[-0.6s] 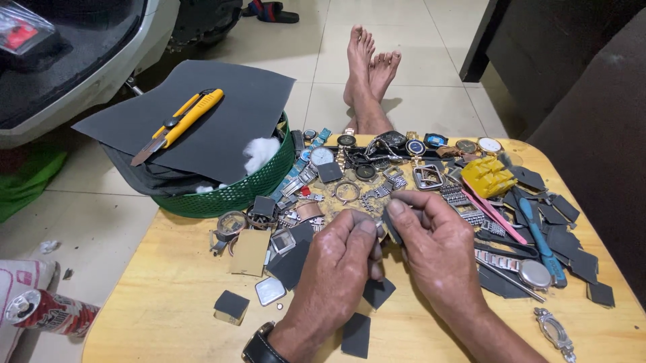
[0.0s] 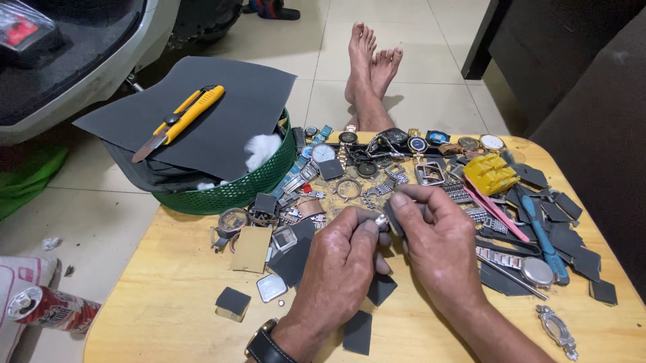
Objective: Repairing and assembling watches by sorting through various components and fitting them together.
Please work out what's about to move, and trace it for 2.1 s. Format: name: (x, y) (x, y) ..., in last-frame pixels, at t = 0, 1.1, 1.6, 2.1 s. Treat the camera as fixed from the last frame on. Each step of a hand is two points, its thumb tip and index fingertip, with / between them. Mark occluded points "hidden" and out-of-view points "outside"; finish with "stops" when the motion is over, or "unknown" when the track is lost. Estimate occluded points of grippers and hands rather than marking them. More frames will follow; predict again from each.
right hand: (397, 203)/(393, 193) (401, 209)/(397, 196) (395, 216)/(396, 204) (395, 216)/(397, 204)

